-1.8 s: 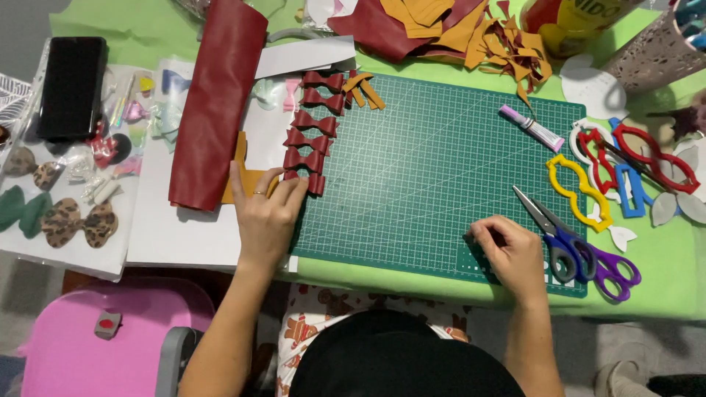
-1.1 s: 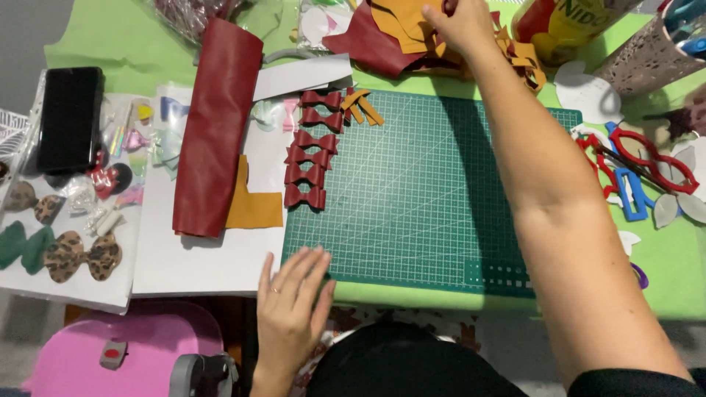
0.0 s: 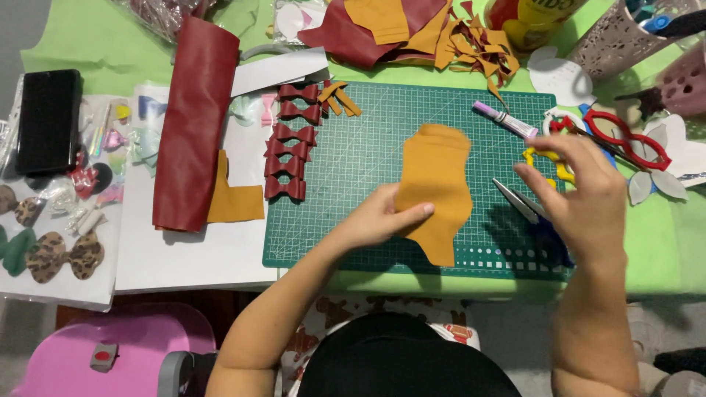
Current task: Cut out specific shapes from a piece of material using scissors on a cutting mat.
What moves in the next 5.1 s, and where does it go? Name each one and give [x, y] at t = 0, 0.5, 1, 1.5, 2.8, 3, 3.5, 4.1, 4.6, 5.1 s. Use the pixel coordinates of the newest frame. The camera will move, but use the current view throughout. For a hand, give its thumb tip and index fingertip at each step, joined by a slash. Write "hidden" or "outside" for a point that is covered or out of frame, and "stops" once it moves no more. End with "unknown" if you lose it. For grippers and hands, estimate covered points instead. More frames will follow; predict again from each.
mustard leather piece with traced outlines and red reverse: [435, 190] [421, 183] [442, 181] [411, 187] [399, 189] [400, 191] [405, 194] [409, 198] [415, 201] [418, 202]
scissors with blue and grey handles: [537, 226] [537, 226] [554, 221] [516, 209] [451, 249] [452, 249] [452, 254] [456, 252] [459, 249] [462, 250]
left hand: [431, 211]/[424, 216] [416, 190]/[423, 178] [443, 200]/[437, 171] [449, 216]/[424, 182] [455, 208]/[443, 223] [455, 208]/[441, 218] [458, 211]/[439, 211] [454, 209]/[437, 223] [458, 221]/[444, 249] [460, 224]/[446, 222]
right hand: [514, 171]/[529, 147] [567, 253]/[576, 231] [535, 243]/[544, 206] [462, 215]/[472, 207] [420, 271]/[428, 265] [422, 270]/[432, 268] [422, 274]/[433, 274] [426, 270]/[439, 277] [424, 272]/[434, 273] [429, 269]/[440, 275]

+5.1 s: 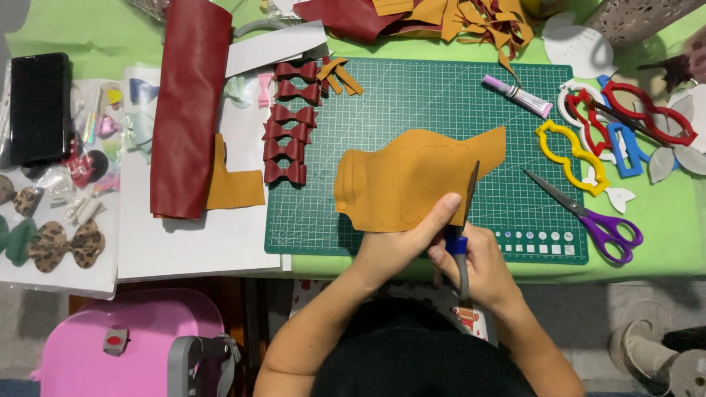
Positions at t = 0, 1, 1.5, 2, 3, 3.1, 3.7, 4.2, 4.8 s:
mustard leather piece with traced outlines and red reverse: [414, 180] [420, 190] [424, 195] [425, 195] [414, 177] [413, 176] [416, 166] [418, 159] [424, 145]
scissors with blue and grey handles: [462, 229] [470, 225] [476, 223] [478, 225] [479, 219] [480, 219] [487, 226] [489, 228] [494, 228]
left hand: [459, 202]/[445, 200] [465, 215]/[447, 187] [469, 227]/[454, 201] [464, 221]/[449, 191] [454, 195]/[436, 153] [457, 196]/[436, 152] [457, 199]/[445, 146] [458, 199]/[453, 141] [467, 200]/[467, 132]
right hand: [428, 249]/[441, 255] [433, 246]/[443, 253] [440, 245]/[449, 253] [442, 241]/[453, 255] [448, 242]/[436, 235] [448, 241]/[441, 251] [449, 258]/[452, 255] [459, 261]/[459, 255] [466, 265]/[459, 253]

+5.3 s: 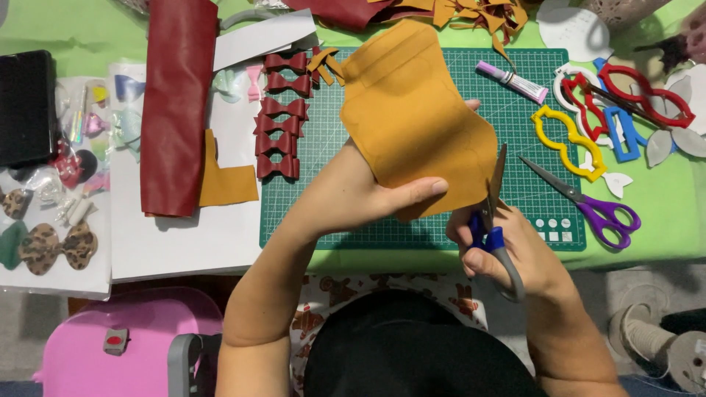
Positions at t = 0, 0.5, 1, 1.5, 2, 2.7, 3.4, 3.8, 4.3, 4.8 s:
mustard leather piece with traced outlines and red reverse: [419, 124] [446, 139] [448, 130] [447, 137] [448, 141] [463, 143] [464, 144] [448, 155] [427, 143] [427, 139]
scissors with blue and grey handles: [491, 218] [497, 228] [499, 231] [499, 234] [503, 236] [505, 230] [512, 223] [499, 217] [484, 208] [485, 210]
left hand: [453, 186]/[452, 118] [446, 190]/[449, 145] [441, 191]/[451, 153] [435, 197]/[448, 158] [440, 199]/[453, 154] [459, 195]/[452, 160] [471, 190]/[461, 150] [473, 190]/[467, 154] [473, 183]/[449, 155] [464, 183]/[443, 159]
right hand: [461, 261]/[462, 252] [476, 270]/[485, 264] [480, 274]/[497, 268] [483, 276]/[507, 267] [485, 277]/[512, 269] [495, 275]/[500, 256] [492, 265]/[510, 254] [460, 252]/[471, 248] [430, 248]/[430, 219] [434, 239]/[440, 241]

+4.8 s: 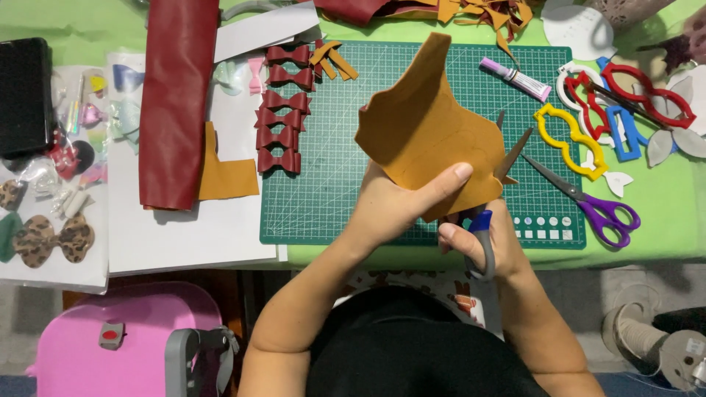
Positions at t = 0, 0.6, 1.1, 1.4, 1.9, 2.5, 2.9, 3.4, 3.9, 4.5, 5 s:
mustard leather piece with traced outlines and red reverse: [432, 132] [430, 127] [441, 129] [443, 128] [454, 137] [456, 147] [463, 120] [448, 154] [448, 170] [456, 154] [467, 131]
scissors with blue and grey handles: [488, 205] [486, 208] [490, 206] [493, 209] [501, 220] [504, 226] [500, 218] [494, 216] [493, 224] [500, 218] [498, 214]
left hand: [469, 177]/[448, 153] [472, 167]/[445, 131] [464, 173]/[450, 136] [465, 175]/[458, 140] [466, 180]/[452, 161] [464, 189]/[445, 171] [397, 180]/[393, 87] [419, 225]/[417, 164] [471, 261]/[466, 221] [401, 143]/[396, 148] [469, 168]/[465, 135]
right hand: [436, 234]/[442, 236] [443, 238]/[454, 242] [449, 237]/[460, 249] [457, 240]/[469, 241] [474, 253]/[495, 253] [483, 257]/[500, 252] [476, 249]/[495, 250] [470, 249]/[487, 253] [471, 254]/[488, 256] [477, 246]/[493, 248] [480, 245]/[498, 245]

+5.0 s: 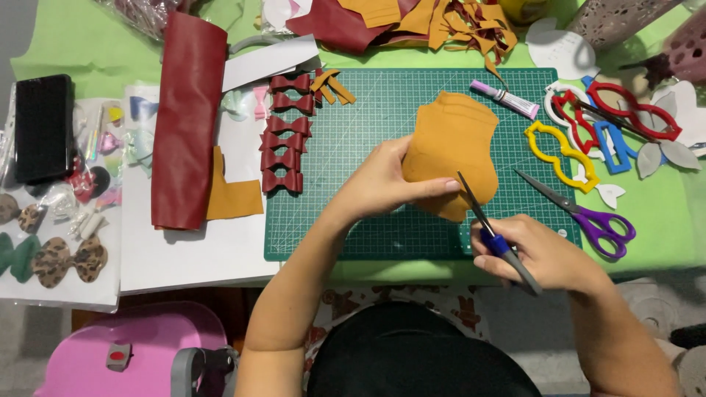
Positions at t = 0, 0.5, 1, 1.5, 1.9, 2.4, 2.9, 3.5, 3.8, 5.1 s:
mustard leather piece with traced outlines and red reverse: [452, 152] [435, 139] [422, 146] [419, 145] [421, 145] [418, 142] [418, 140] [430, 161] [433, 152] [449, 160]
scissors with blue and grey handles: [489, 230] [472, 224] [466, 220] [468, 219] [471, 218] [465, 219] [468, 219] [472, 220] [472, 224] [484, 238]
left hand: [454, 187]/[451, 156] [455, 187]/[439, 166] [449, 192]/[431, 179] [448, 184]/[429, 169] [454, 188]/[431, 157] [454, 186]/[430, 155] [451, 187]/[429, 154] [449, 192]/[427, 149] [447, 196]/[427, 152] [447, 211]/[438, 162]
right hand: [473, 261]/[490, 261] [435, 256]/[443, 253] [419, 253]/[425, 238] [424, 256]/[426, 246] [435, 256]/[431, 251] [418, 247]/[415, 213] [427, 255]/[435, 253] [434, 254]/[436, 260] [439, 259]/[448, 262] [467, 272]/[485, 270]

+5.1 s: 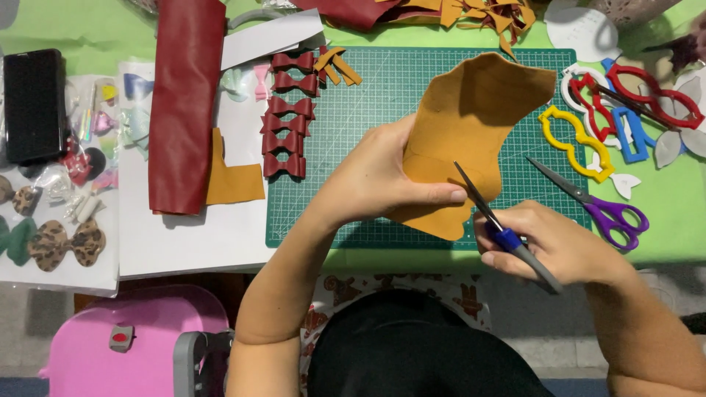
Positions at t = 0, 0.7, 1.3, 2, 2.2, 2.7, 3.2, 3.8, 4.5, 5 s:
mustard leather piece with traced outlines and red reverse: [466, 141] [460, 164] [454, 141] [452, 160] [451, 163] [448, 151] [456, 160] [456, 145] [466, 146] [471, 147]
scissors with blue and grey handles: [496, 225] [497, 217] [494, 205] [502, 190] [503, 186] [500, 189] [503, 192] [502, 214] [501, 213] [504, 220]
left hand: [463, 196]/[453, 144] [474, 180]/[466, 179] [482, 173]/[468, 173] [483, 182]/[471, 171] [485, 181]/[472, 169] [477, 174]/[461, 160] [480, 175]/[450, 147] [467, 184]/[443, 137] [474, 182]/[458, 116] [476, 187]/[470, 115]
right hand: [478, 259]/[496, 257] [468, 252]/[483, 253] [441, 240]/[438, 233] [439, 241]/[437, 230] [439, 244]/[436, 231] [445, 244]/[442, 228] [449, 246]/[446, 227] [466, 250]/[469, 251] [473, 248]/[480, 250] [478, 257]/[496, 255]

